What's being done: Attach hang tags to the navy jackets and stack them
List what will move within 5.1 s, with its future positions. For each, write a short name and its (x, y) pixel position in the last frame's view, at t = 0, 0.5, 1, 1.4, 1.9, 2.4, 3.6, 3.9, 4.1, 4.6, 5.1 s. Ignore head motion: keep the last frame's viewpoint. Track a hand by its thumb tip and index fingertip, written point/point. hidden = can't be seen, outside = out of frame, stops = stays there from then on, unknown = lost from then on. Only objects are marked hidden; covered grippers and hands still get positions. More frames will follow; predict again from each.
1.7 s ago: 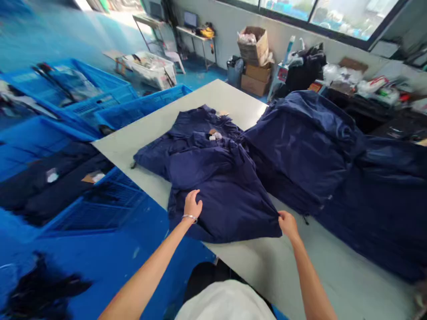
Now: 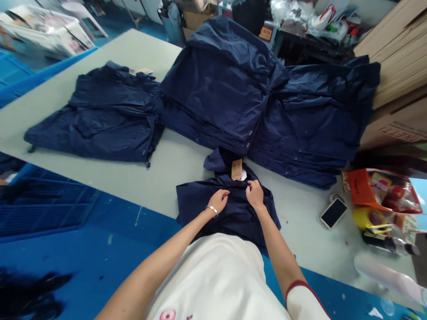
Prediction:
left hand: (225, 196)/(230, 192) (227, 200)/(232, 195) (228, 205)/(234, 196) (225, 203)/(231, 198) (226, 200)/(233, 195) (235, 203)/(238, 199) (236, 188)/(238, 188) (237, 181)/(237, 181) (238, 181)/(237, 181) (238, 181)/(237, 182) (237, 187)/(237, 183)
right hand: (249, 186)/(247, 181) (248, 197)/(245, 196) (235, 188)/(235, 190) (235, 185)/(236, 186) (239, 204)/(242, 203) (241, 202)/(240, 202) (239, 194)/(240, 193) (239, 188)/(238, 186) stops

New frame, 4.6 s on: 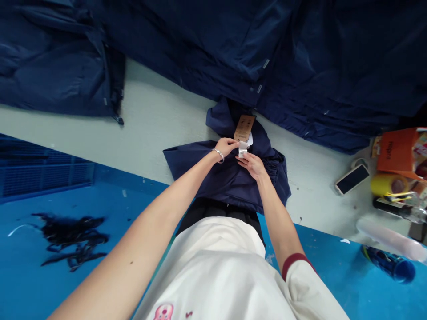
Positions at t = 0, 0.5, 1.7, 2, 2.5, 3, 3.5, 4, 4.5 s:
brown and white hang tags: (245, 129) (245, 129) (245, 129) (245, 129) (245, 129) (243, 129) (241, 145) (239, 158) (234, 157)
left hand: (242, 144)/(240, 145) (241, 152)/(241, 147) (242, 144)/(240, 147) (242, 143)/(239, 148) (239, 144)/(241, 148) (227, 156)/(232, 150) (221, 149)/(229, 156) (234, 170)/(233, 168) (226, 174)/(223, 173)
right hand: (243, 153)/(242, 153) (245, 151)/(242, 153) (245, 150)/(242, 152) (247, 150)/(242, 152) (246, 148)/(242, 152) (247, 131)/(246, 136) (251, 144)/(248, 141) (253, 155)/(254, 149) (252, 140)/(255, 136)

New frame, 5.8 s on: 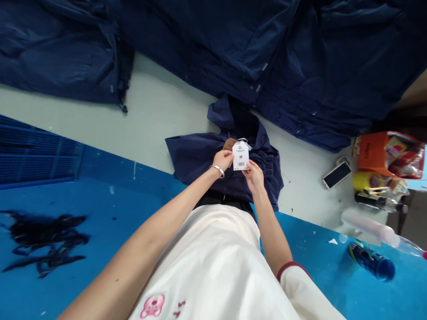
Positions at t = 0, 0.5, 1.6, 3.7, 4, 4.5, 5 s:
navy hooded jacket: (229, 162) (229, 162) (230, 167) (201, 161) (165, 134) outside outside
brown and white hang tags: (240, 155) (235, 157) (233, 155) (204, 132) (177, 50) hidden hidden
left hand: (236, 156)/(235, 155) (234, 154)/(234, 154) (208, 150)/(214, 146) (158, 131)/(160, 130) (91, 64)/(102, 74) unknown
right hand: (247, 164)/(248, 161) (238, 168)/(241, 166) (260, 164)/(261, 155) (242, 150)/(241, 147) (225, 114)/(228, 115) outside outside

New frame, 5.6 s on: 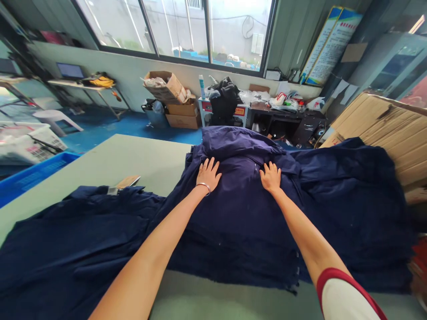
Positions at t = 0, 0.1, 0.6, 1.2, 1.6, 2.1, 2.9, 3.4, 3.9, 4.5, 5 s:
navy hooded jacket: (237, 196) (235, 198) (248, 191) stops
navy hooded jacket: (73, 249) (73, 249) (73, 249) outside outside hidden hidden hidden hidden outside outside
brown and white hang tags: (127, 182) (127, 182) (127, 182) (127, 182) (127, 182) (121, 203) (180, 308) outside stops
left hand: (220, 173)/(219, 162) (214, 187)/(215, 174) (148, 297)/(154, 278) outside outside outside outside outside outside outside outside
right hand: (261, 170)/(264, 164) (261, 179)/(264, 171) (224, 265)/(215, 259) outside outside outside outside outside outside outside outside

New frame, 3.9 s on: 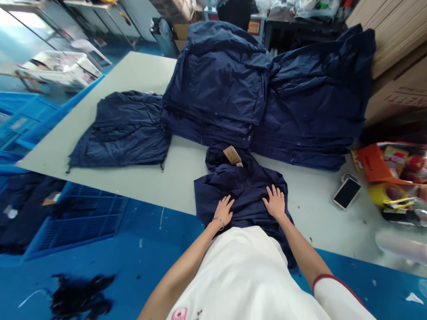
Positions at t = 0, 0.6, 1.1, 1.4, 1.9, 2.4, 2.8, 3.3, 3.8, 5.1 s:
navy hooded jacket: (242, 197) (243, 189) stops
left hand: (231, 212)/(235, 200) (240, 173)/(241, 163) (241, 188)/(243, 176) (239, 190)/(242, 177) (235, 184)/(241, 180) (240, 178)/(243, 171) (241, 173)/(244, 173) (241, 173)/(243, 173) (242, 174)/(243, 175) (244, 180)/(245, 177)
right hand: (264, 198)/(268, 187) (249, 170)/(246, 167) (241, 172)/(242, 171) (241, 160)/(242, 162) (247, 175)/(245, 175) (245, 178)/(245, 174) (246, 179)/(249, 174) (245, 181)/(250, 179) (245, 182)/(248, 180) (246, 178)/(247, 180)

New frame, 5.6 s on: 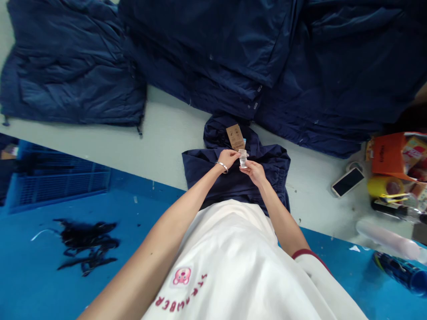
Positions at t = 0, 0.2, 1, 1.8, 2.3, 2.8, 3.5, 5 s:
brown and white hang tags: (235, 137) (235, 137) (235, 137) (214, 126) (232, 171) (245, 175) (251, 171) (241, 172)
left hand: (241, 154)/(241, 156) (240, 154)/(241, 156) (240, 157)/(243, 155) (229, 160)/(232, 154) (236, 167)/(236, 169) (234, 171)/(233, 172) (234, 171)/(233, 171) (233, 176)/(236, 172)
right hand: (244, 160)/(245, 162) (244, 161)/(245, 162) (247, 160)/(246, 162) (237, 137)/(235, 136) (249, 168)/(244, 165) (260, 163)/(259, 162) (268, 163)/(261, 162) (250, 177)/(243, 172)

